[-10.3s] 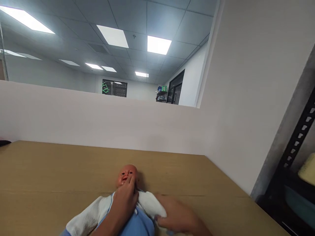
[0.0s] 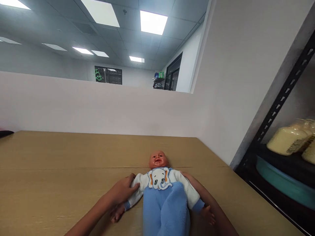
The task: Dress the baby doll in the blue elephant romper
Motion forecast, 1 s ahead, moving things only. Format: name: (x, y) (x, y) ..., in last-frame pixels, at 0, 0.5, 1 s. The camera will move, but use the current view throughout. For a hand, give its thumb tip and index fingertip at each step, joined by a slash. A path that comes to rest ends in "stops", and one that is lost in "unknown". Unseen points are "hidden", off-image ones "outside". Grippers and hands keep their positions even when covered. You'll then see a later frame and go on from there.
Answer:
baby doll in blue elephant romper: (163, 200) (165, 202) (164, 207)
left hand: (139, 184)/(137, 183) (139, 184)/(137, 183) (143, 191)/(141, 189)

